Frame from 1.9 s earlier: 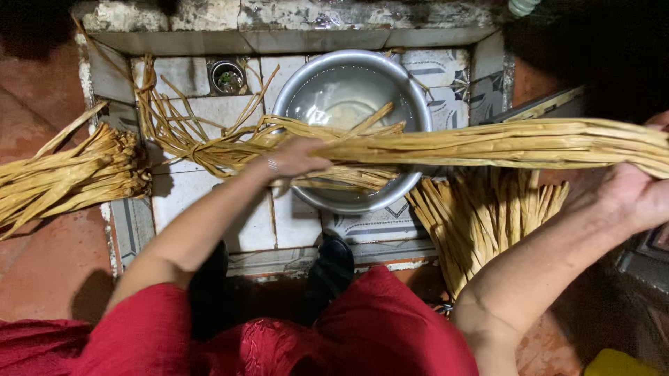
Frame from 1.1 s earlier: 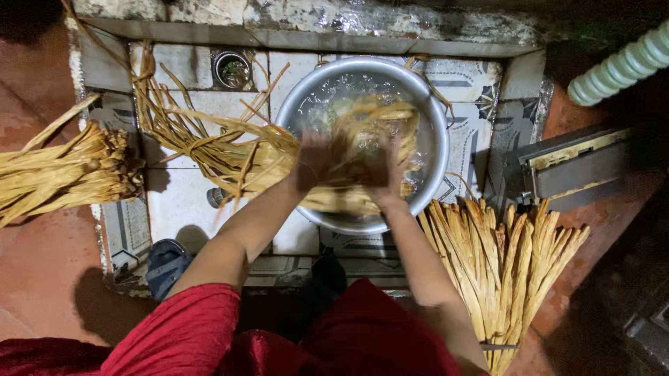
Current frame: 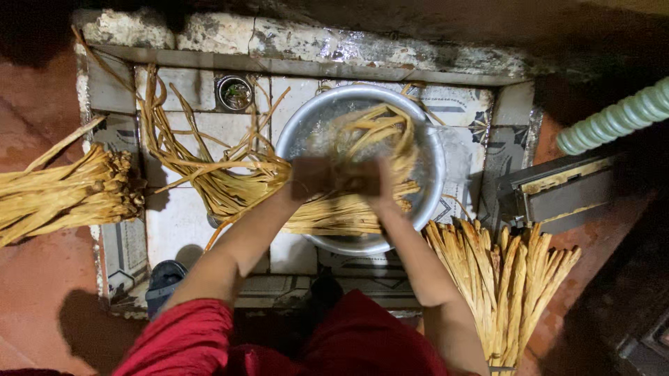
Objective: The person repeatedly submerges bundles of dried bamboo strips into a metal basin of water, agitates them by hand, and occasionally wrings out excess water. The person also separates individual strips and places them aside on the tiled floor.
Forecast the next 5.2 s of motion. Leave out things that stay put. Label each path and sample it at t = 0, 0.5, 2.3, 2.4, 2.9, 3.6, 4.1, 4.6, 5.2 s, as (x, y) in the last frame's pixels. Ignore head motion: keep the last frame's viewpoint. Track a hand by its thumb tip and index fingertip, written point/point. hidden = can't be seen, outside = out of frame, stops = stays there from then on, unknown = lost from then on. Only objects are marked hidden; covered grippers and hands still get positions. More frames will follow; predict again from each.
long bundle of wet bamboo strips: (371, 134) (375, 131) outside outside outside (40, 194) stops
slim gathered bunch of bamboo strips: hidden hidden hidden hidden hidden hidden hidden (379, 198) (372, 211)
left hand: (323, 183)/(328, 168) (279, 124)/(280, 108) (6, 177)/outside (82, 207)/(74, 139) (92, 212)/(82, 165) (130, 196)/(132, 155) (368, 193)/(369, 176) (367, 210)/(373, 193) (401, 193)/(397, 201)
right hand: (352, 185)/(345, 159) (457, 147)/(473, 146) (103, 153)/(152, 140) (131, 135)/(169, 129) (71, 171)/(99, 141) (373, 221)/(393, 215) (422, 191)/(419, 185) (424, 171)/(406, 166) (422, 170)/(405, 173)

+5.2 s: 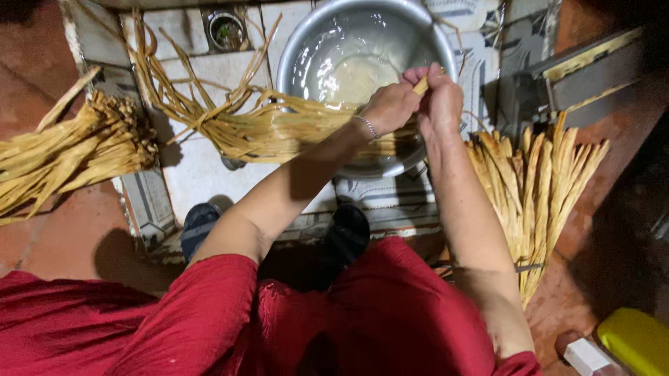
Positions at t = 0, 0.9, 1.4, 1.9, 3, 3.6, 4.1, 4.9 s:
loose, tangled bundle of bamboo strips: (277, 134) (277, 134) (287, 132) (291, 127) stops
slim gathered bunch of bamboo strips: (387, 117) (402, 99) (394, 173) (382, 130) (446, 116) (420, 118) (389, 165) (389, 133)
left hand: (415, 92)/(412, 105) (256, 120)/(251, 126) (349, 119)/(348, 118) (371, 125)/(372, 129) (333, 151)/(334, 149) (240, 116)/(243, 97) (385, 110)/(385, 99) (403, 95)/(391, 93)
right hand: (437, 57)/(419, 64) (604, 69)/(584, 56) (454, 85)/(439, 90) (443, 70)/(425, 66) (600, 58)/(608, 55) (519, 72)/(505, 71) (426, 93)/(420, 99) (430, 58)/(408, 53)

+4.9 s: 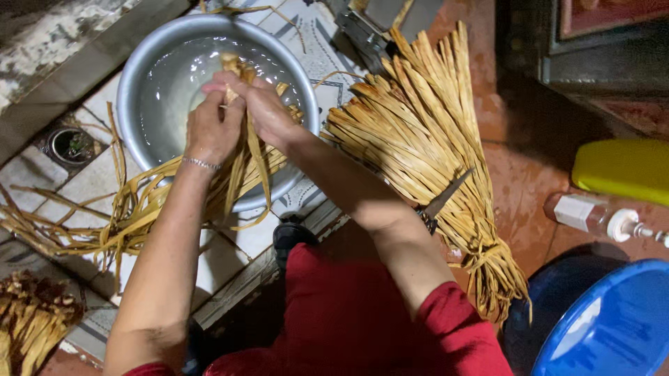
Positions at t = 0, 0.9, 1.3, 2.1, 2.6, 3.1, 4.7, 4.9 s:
slim gathered bunch of bamboo strips: (251, 141) (303, 89) (334, 111) (303, 161) (297, 155) (306, 148) (287, 83) (296, 96)
left hand: (239, 99)/(232, 103) (194, 213)/(188, 212) (136, 246)/(135, 230) (237, 107)/(240, 109) (258, 80)/(261, 88) (274, 98)/(276, 95) (230, 197)/(226, 197) (195, 215)/(198, 209)
right hand: (217, 59)/(201, 66) outside outside (313, 63)/(310, 66) (298, 65)/(288, 73) (308, 68)/(299, 75) unknown

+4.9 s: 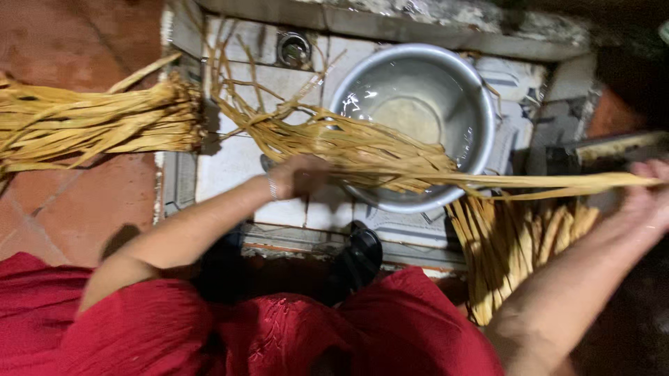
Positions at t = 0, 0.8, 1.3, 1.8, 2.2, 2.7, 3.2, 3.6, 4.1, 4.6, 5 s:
loose, tangled bundle of bamboo strips: (319, 144) (327, 145) (380, 154) (380, 154) (380, 154) (380, 154) (380, 154) (380, 154) (380, 154) (380, 154) (342, 143)
slim gathered bunch of bamboo strips: (481, 182) (473, 245) (433, 203) (420, 179) (422, 171) (421, 177) (474, 165) (487, 169) (501, 188) (480, 185) (438, 206)
left hand: (322, 179)/(325, 176) (386, 146)/(381, 137) (396, 114)/(399, 114) (402, 154)/(407, 158) (415, 157)/(412, 153) (460, 129)/(453, 132) (469, 170)/(453, 173) (450, 183)/(437, 186) (371, 197)/(368, 193) (329, 155)/(332, 148) (387, 136)/(387, 132)
right hand: outside (630, 189)/(605, 188) (477, 141)/(460, 139) (470, 126)/(457, 121) (471, 125)/(463, 117) (480, 123)/(465, 109) (561, 122)/(565, 118) (610, 139)/(621, 134) (660, 178)/(668, 173) (586, 156)/(571, 151) (504, 152)/(499, 152)

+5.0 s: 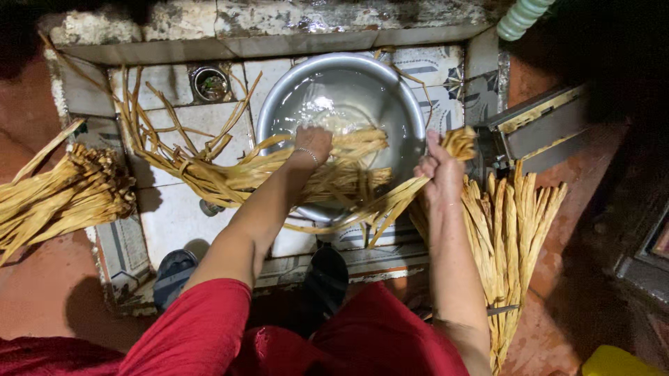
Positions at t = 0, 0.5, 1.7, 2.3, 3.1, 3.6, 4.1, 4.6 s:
loose, tangled bundle of bamboo strips: (261, 175) (244, 209) stops
slim gathered bunch of bamboo strips: (387, 204) (377, 186) (375, 191) (370, 190) (381, 174) (416, 169) (438, 178) (418, 203)
left hand: (327, 144)/(327, 139) (348, 149)/(352, 144) (344, 145)/(339, 157) (369, 158)/(367, 149) (403, 146)/(396, 144) (362, 194)/(363, 185) (258, 199)/(253, 202) (302, 133)/(307, 126)
right hand: (432, 138)/(429, 139) (409, 126)/(406, 120) (388, 145)/(389, 146) (397, 126)/(397, 119) (444, 100)/(433, 103) (526, 116)/(529, 113) (631, 144)/(619, 140) (520, 133)/(501, 140)

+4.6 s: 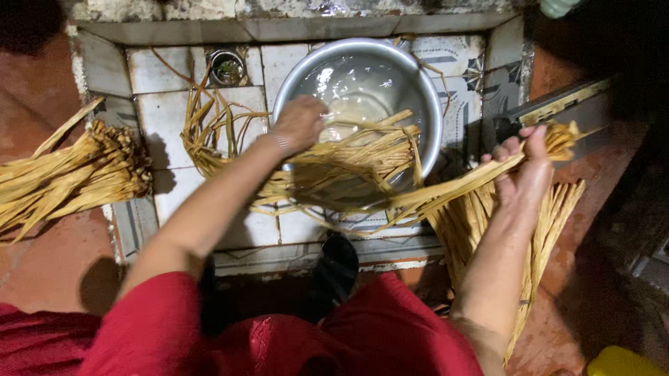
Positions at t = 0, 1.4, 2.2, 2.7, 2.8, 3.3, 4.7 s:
slim gathered bunch of bamboo strips: (434, 195) (386, 173) (384, 171) (381, 170) (381, 169) (383, 171) (460, 175)
left hand: (318, 121)/(322, 114) (372, 150)/(370, 161) (390, 123)/(390, 122) (405, 128)/(401, 136) (405, 127)/(404, 128) (414, 123)/(413, 133) (281, 184)/(274, 188)
right hand: (544, 126)/(524, 133) (422, 115)/(421, 102) (412, 119)/(421, 96) (414, 117)/(416, 110) (416, 119)/(417, 110) (425, 112)/(412, 103) (624, 158)/(609, 159)

